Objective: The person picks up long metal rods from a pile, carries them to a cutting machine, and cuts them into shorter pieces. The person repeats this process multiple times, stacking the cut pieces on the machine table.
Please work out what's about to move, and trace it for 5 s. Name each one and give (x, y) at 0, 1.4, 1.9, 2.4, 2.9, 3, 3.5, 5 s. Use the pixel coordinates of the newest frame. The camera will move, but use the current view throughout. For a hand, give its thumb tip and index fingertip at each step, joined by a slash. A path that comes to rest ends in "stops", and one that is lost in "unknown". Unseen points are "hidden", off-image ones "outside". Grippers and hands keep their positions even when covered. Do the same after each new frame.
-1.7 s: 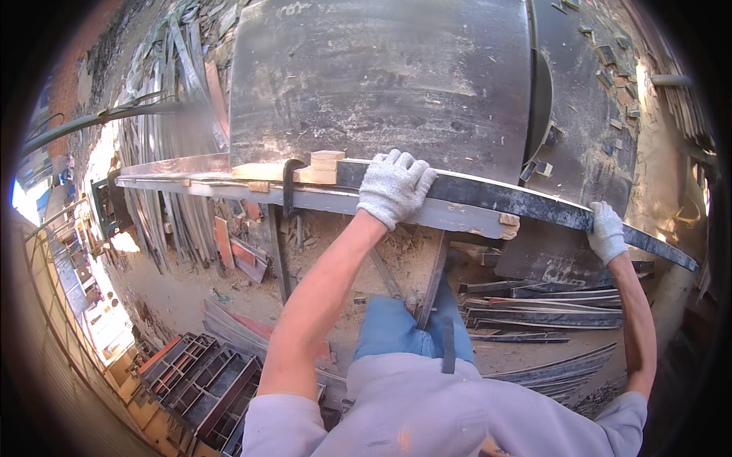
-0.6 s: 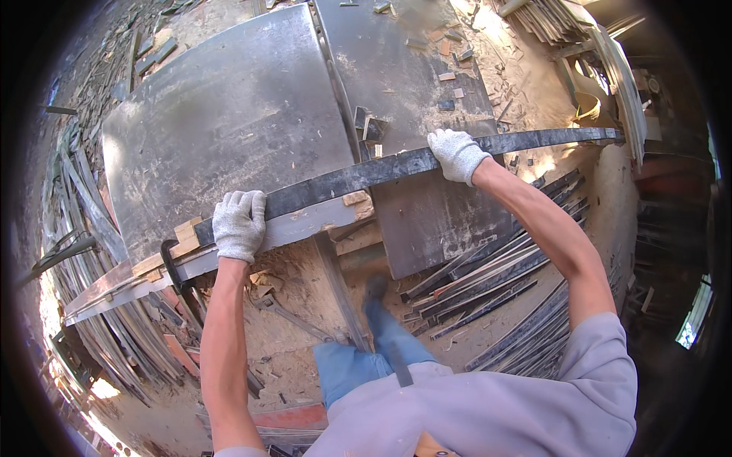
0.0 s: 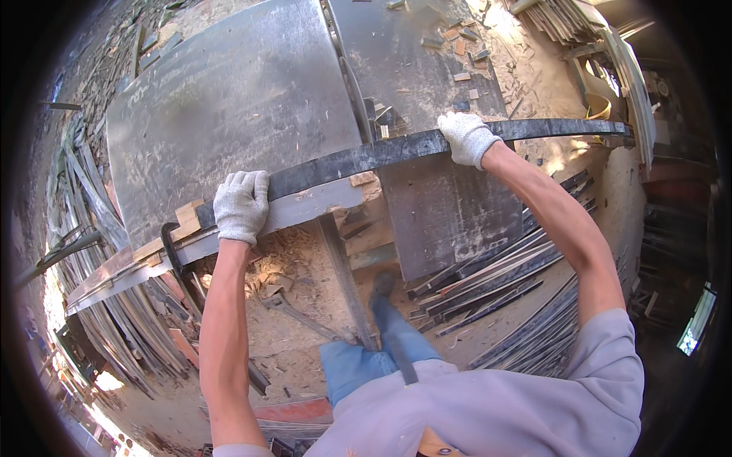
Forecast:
bundle of black-faced plywood strips: (414, 145) (500, 118) (476, 141) (394, 229) (400, 235) (400, 236) (471, 275) (447, 289)
sliding metal saw table: (234, 114) (251, 242) (251, 242) (251, 242) (251, 242) (251, 242) (251, 242) (252, 221)
short plywood strip bundle: hidden (259, 212) (198, 167) (194, 174) stops
left hand: (263, 177)/(261, 178) (268, 246)/(250, 216) (226, 174)/(218, 160) (203, 340)/(205, 326) (196, 351)/(202, 339) (198, 343)/(205, 334) (320, 326)/(305, 314) (307, 329)/(301, 322)
right hand: (456, 142)/(446, 130) (485, 158)/(466, 137) (455, 182)/(428, 159) (439, 206)/(405, 168) (478, 186)/(447, 154) (480, 189)/(455, 162) (544, 242)/(530, 225) (513, 262)/(504, 247)

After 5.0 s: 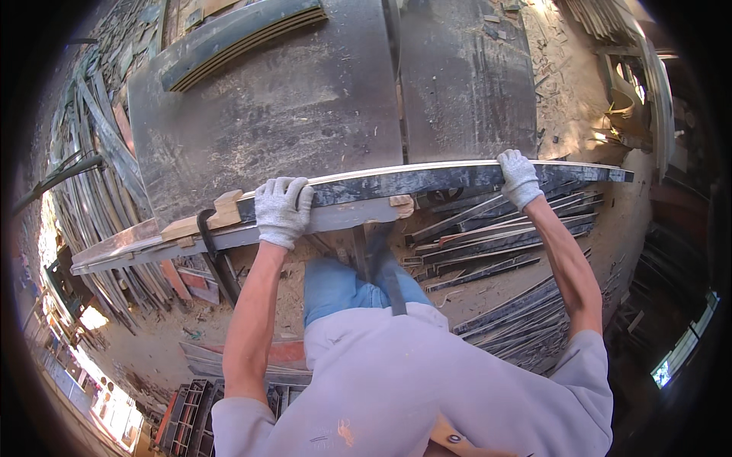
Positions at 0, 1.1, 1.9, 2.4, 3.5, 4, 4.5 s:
bundle of black-faced plywood strips: (440, 177) (427, 164) (510, 183) (520, 166) (515, 128) (459, 154) (448, 165)
sliding metal saw table: (272, 101) (266, 99) (260, 98) (260, 107) (278, 144) stops
short plywood strip bundle: hidden hidden (329, 188) (327, 202) (260, 85) stops
left hand: (308, 189)/(304, 182) (302, 176)/(299, 171) (312, 167)/(300, 162) (334, 214)/(318, 181) (273, 75)/(286, 105) (251, 215)/(262, 211) (230, 231)/(240, 226)
right hand: (507, 178)/(500, 162) (503, 157)/(497, 142) (506, 183)/(501, 169) (505, 181)/(498, 164) (501, 138)/(493, 120) (438, 164)/(418, 135) (506, 146)/(490, 121)

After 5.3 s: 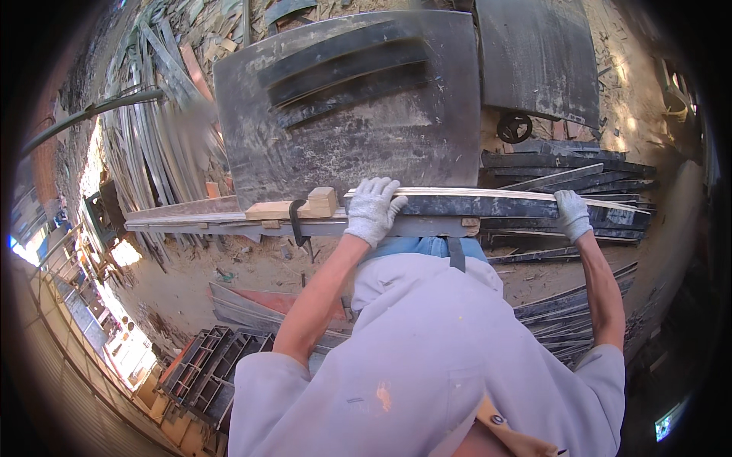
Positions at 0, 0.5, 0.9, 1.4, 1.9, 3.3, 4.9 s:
bundle of black-faced plywood strips: (498, 203) (486, 207) (485, 207) (480, 203) (497, 197) (547, 227) (533, 221)
sliding metal saw table: (352, 114) (352, 114) (352, 114) (356, 109) (361, 95) (351, 105) (363, 121)
short plywood strip bundle: hidden hidden hidden hidden hidden (413, 200) (368, 100)
left hand: (400, 196)/(394, 185) (395, 206)/(392, 190) (400, 208)/(401, 186) (403, 198)/(398, 189) (395, 189)/(390, 182) (402, 179)/(392, 171) (367, 91)/(374, 98)
right hand: (558, 210)/(557, 198) (553, 210)/(550, 195) (551, 214)/(547, 195) (545, 211)/(543, 192) (541, 199)/(539, 186) (542, 226)/(544, 213) (529, 237)/(539, 215)

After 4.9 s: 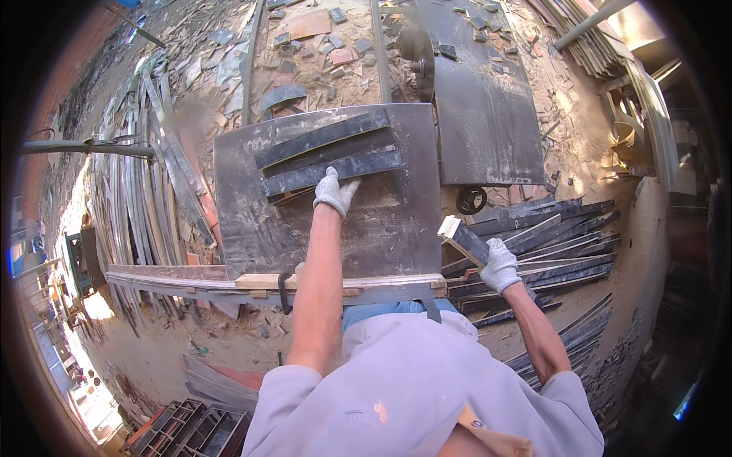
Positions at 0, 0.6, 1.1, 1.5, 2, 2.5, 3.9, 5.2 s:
bundle of black-faced plywood strips: (483, 254) (429, 259) (430, 267) (429, 268) (421, 273) (428, 272) (425, 259) (501, 302)
left hand: (331, 165)/(336, 172) (339, 268)/(335, 251) (342, 277)/(339, 265) (385, 278)/(383, 261) (372, 282)/(369, 266) (385, 283)/(377, 264) (377, 260)/(370, 255) (384, 281)/(373, 255)
right hand: (482, 267)/(487, 247) (451, 260)/(446, 239) (482, 265)/(480, 256) (481, 262)/(476, 251) (467, 270)/(461, 257) (478, 270)/(475, 260) (477, 256)/(474, 243) (497, 296)/(496, 284)

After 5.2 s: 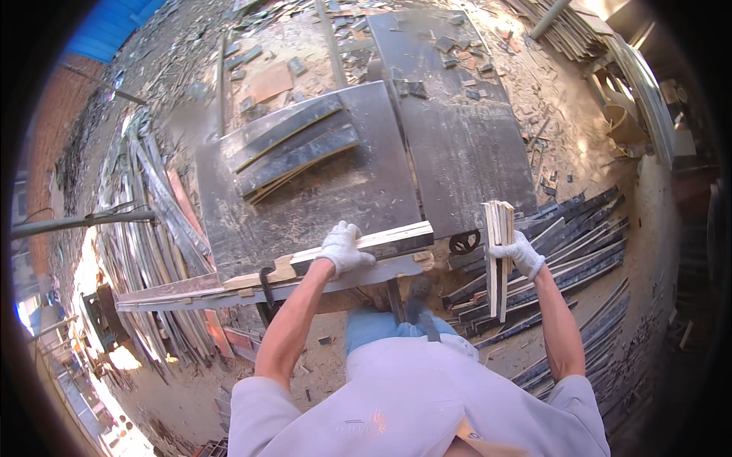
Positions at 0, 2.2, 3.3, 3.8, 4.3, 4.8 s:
bundle of black-faced plywood strips: (499, 258) (398, 236) (409, 247) (411, 256) (415, 255) (419, 248)
sliding metal saw table: (309, 183) (314, 197) (314, 197) (314, 197) (314, 197) (314, 186)
short plywood strip bundle: (364, 247) (316, 182) stops
left hand: (370, 260)/(356, 237) (325, 270)/(299, 248) (380, 256)/(380, 242) (378, 267)/(386, 248) (395, 288)/(390, 245) (393, 279)/(392, 242)
right hand: (491, 251)/(490, 242) (386, 244)/(377, 234) (451, 251)/(444, 230) (451, 259)/(444, 241) (449, 254)/(443, 238) (468, 246)/(465, 227)

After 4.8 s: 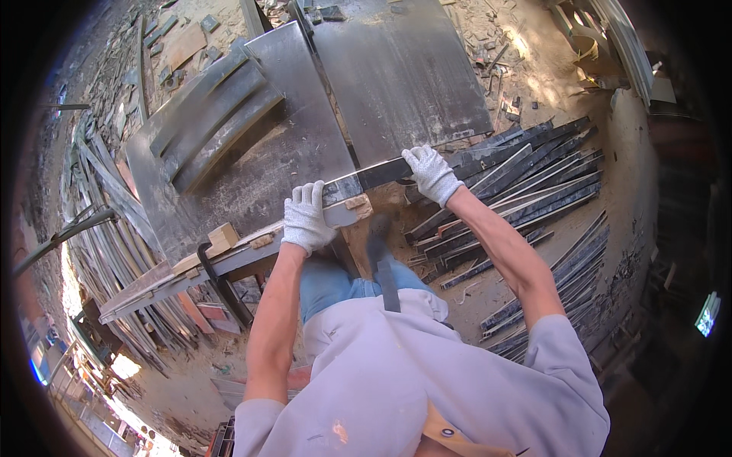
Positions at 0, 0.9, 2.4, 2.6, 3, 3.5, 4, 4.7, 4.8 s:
bundle of black-faced plywood strips: (355, 184) (321, 179) (332, 192) (330, 189) (313, 187) (430, 243) (456, 373) (455, 431) (451, 425)
sliding metal saw table: (240, 143) (234, 130) (242, 144) (243, 142) (257, 139) (257, 139) (257, 139) hidden hidden
small black plywood offcut: hidden (409, 178) (387, 99) (384, 99) (432, 231) hidden hidden hidden hidden
left hand: (332, 223)/(321, 183) (324, 212)/(311, 169) (343, 230)/(320, 179) (338, 207)/(315, 176) (344, 190)/(341, 182) (432, 242)/(435, 240) (458, 366)/(451, 371) (431, 326)/(423, 313) (417, 329)/(409, 318)
right hand: (412, 174)/(404, 153) (425, 178)/(431, 163) (356, 194)/(347, 176) (396, 107)/(396, 80) (423, 228)/(417, 236) (600, 352)/(603, 336) (452, 380)/(461, 369) (446, 436)/(455, 431) (445, 431)/(451, 425)

